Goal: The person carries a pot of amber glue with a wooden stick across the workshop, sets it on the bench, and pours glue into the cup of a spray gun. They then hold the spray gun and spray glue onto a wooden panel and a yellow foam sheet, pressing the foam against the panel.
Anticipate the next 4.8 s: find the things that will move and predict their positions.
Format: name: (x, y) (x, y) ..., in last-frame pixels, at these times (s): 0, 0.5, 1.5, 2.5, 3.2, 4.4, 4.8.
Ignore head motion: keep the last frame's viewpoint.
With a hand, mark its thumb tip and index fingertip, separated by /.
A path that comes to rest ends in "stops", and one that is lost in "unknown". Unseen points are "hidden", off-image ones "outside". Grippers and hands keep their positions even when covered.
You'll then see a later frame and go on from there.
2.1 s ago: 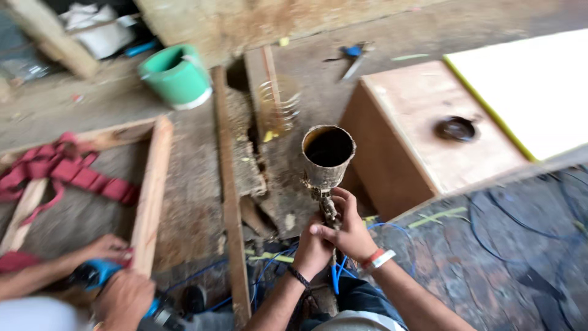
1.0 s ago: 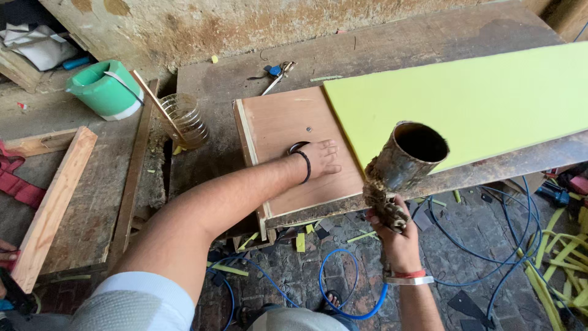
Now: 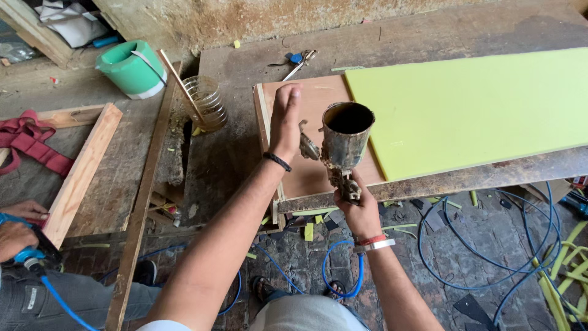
glue-crusted metal spray gun: (344, 160) (360, 163) (348, 168) (329, 184) (334, 189) (475, 203) (509, 221)
round metal lid: (309, 145) (295, 173) (336, 117) hidden (327, 161) (533, 174) outside
yellow foam sheet: (478, 110) (478, 110) (478, 110) (478, 110) (478, 110) (507, 115) (535, 121)
blue air hose: (352, 293) (349, 299) (363, 297) (371, 304) (375, 312) (405, 320) (415, 327)
left hand: (298, 93)/(299, 90) (299, 147)/(295, 130) (349, 141)/(334, 106) (365, 125)/(359, 106) (365, 130)/(365, 118) (374, 146)/(390, 118) (450, 106)/(453, 101)
right hand: (339, 199)/(352, 168) (347, 199)/(360, 171) (344, 204)/(360, 177) (336, 220)/(344, 184) (336, 227)/(345, 194) (438, 236)/(455, 216) (459, 249)/(475, 236)

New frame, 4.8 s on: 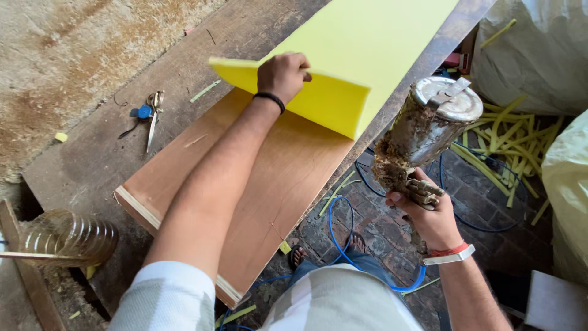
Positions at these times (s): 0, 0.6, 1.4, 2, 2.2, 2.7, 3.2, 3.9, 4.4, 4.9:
glue-crusted metal spray gun: (412, 149) (401, 142) (359, 120) (326, 90) (327, 102) (382, 149) (337, 119) (433, 153) (412, 142) (358, 120)
round metal lid: (447, 98) (425, 90) (396, 56) (352, 30) (353, 40) (403, 100) (375, 56) (480, 91) (464, 83) (386, 55)
yellow foam sheet: (372, 41) (361, 47) (356, 22) outside outside (362, 46) (346, 21) (327, 84) (319, 74) (319, 74)
blue air hose: (409, 288) (430, 271) (380, 252) (337, 229) (349, 246) (403, 277) (353, 244) (419, 268) (412, 250) (399, 225)
left hand: (308, 75)/(308, 70) (294, 78)/(293, 70) (291, 80)/(299, 69) (270, 65)/(303, 56) (269, 65)/(302, 56) (285, 86)/(294, 75) (282, 89)/(287, 81) (261, 154)/(262, 155) (327, 180)/(326, 150) (253, 117)/(224, 98)
right hand: (395, 196)/(398, 176) (394, 187)/(394, 172) (352, 163)/(350, 153) (318, 134)/(325, 112) (325, 148)/(327, 127) (378, 195)/(377, 174) (331, 163)/(332, 155) (418, 190)/(417, 172) (399, 175)/(400, 163) (361, 159)/(357, 147)

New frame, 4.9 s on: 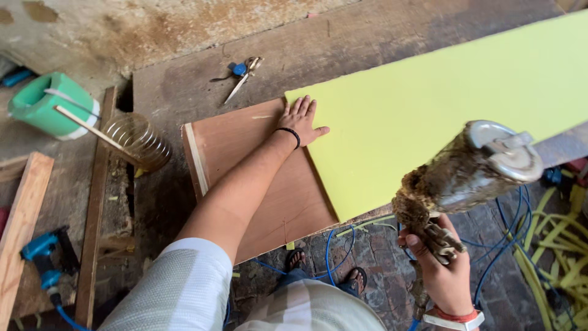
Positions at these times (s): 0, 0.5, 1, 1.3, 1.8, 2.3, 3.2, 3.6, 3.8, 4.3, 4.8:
glue-crusted metal spray gun: (432, 195) (332, 137) (243, 92) (241, 119) (219, 113) (278, 101) (358, 171) (381, 273) (374, 292) (305, 326) (300, 295)
round metal lid: (504, 150) (350, 73) (292, 56) (249, 43) (226, 35) (291, 16) (402, 106) (449, 235) (445, 265) (359, 276) (346, 244)
long plywood box panel: (271, 188) (244, 173) (256, 180) stops
blue air hose: (413, 325) (352, 288) (250, 270) (243, 282) (242, 274) (266, 260) (299, 317) outside outside outside outside
left hand: (330, 129)/(315, 98) (209, 197)/(203, 186) (276, 245)/(285, 254) (190, 285)/(193, 291) (187, 270)/(190, 270) (212, 263)/(212, 261) (234, 296)/(230, 287) outside/(218, 322) outside outside outside
right hand: (411, 235)/(415, 220) (328, 180)/(330, 157) (238, 131)/(239, 123) (237, 160)/(240, 151) (211, 150)/(221, 135) (266, 137)/(273, 122) (338, 202)/(350, 179) (350, 299)/(356, 286) (340, 324)/(355, 301) outside/(296, 329) outside/(291, 309)

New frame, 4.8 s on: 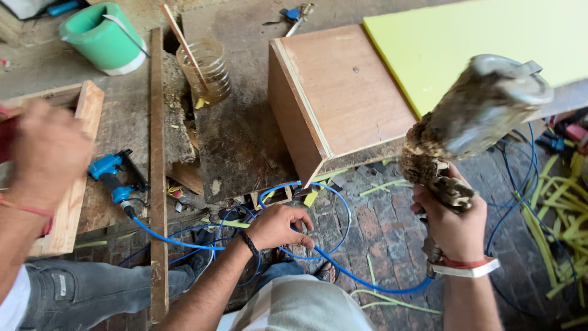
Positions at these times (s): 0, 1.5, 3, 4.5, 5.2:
glue-crusted metal spray gun: (441, 147) (471, 61) (339, 216) outside outside
round metal lid: (512, 78) outside (410, 200) outside outside
yellow foam sheet: (464, 46) (464, 46) (464, 46) (523, 124) (499, 160)
long plywood box panel: (340, 97) (340, 97) (340, 97) (430, 209) (418, 232)
blue air hose: (372, 286) (370, 222) (261, 289) outside outside
left hand: (313, 248)/(308, 229) (311, 209)/(304, 201) (231, 228)/(241, 224) (350, 197)/(347, 182) (347, 224)/(340, 212)
right hand: (418, 187)/(425, 165) (440, 104)/(454, 82) (306, 234)/(324, 223) outside outside

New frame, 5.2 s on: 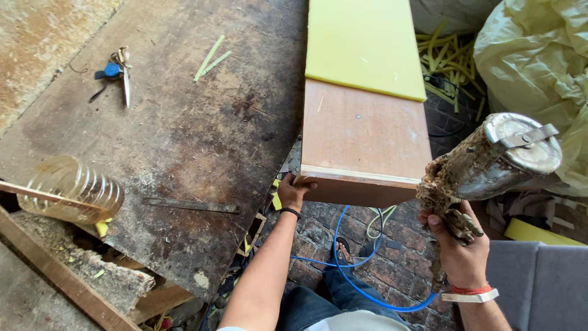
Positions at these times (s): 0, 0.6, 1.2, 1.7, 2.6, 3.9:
glue-crusted metal spray gun: (452, 184) (458, 198) (473, 203) (463, 197) (410, 253) (461, 295)
round metal lid: (524, 142) (521, 159) (533, 168) (543, 168) (464, 227) (525, 291)
yellow foam sheet: (363, 41) (357, 46) (358, 52) (354, 92) stops
long plywood box panel: (364, 136) (354, 143) (353, 147) stops
blue air hose: (390, 306) (390, 314) (404, 316) (390, 293) (312, 310) outside
left hand: (317, 181)/(303, 178) (308, 184)/(297, 182) (308, 190)/(296, 183) (301, 205)/(284, 195) (284, 281)/(271, 273) (317, 302)/(304, 287)
right hand: (432, 216)/(439, 197) (438, 228)/(443, 208) (452, 233)/(457, 214) (438, 218)/(449, 204) (389, 275)/(402, 259) (434, 306)/(445, 301)

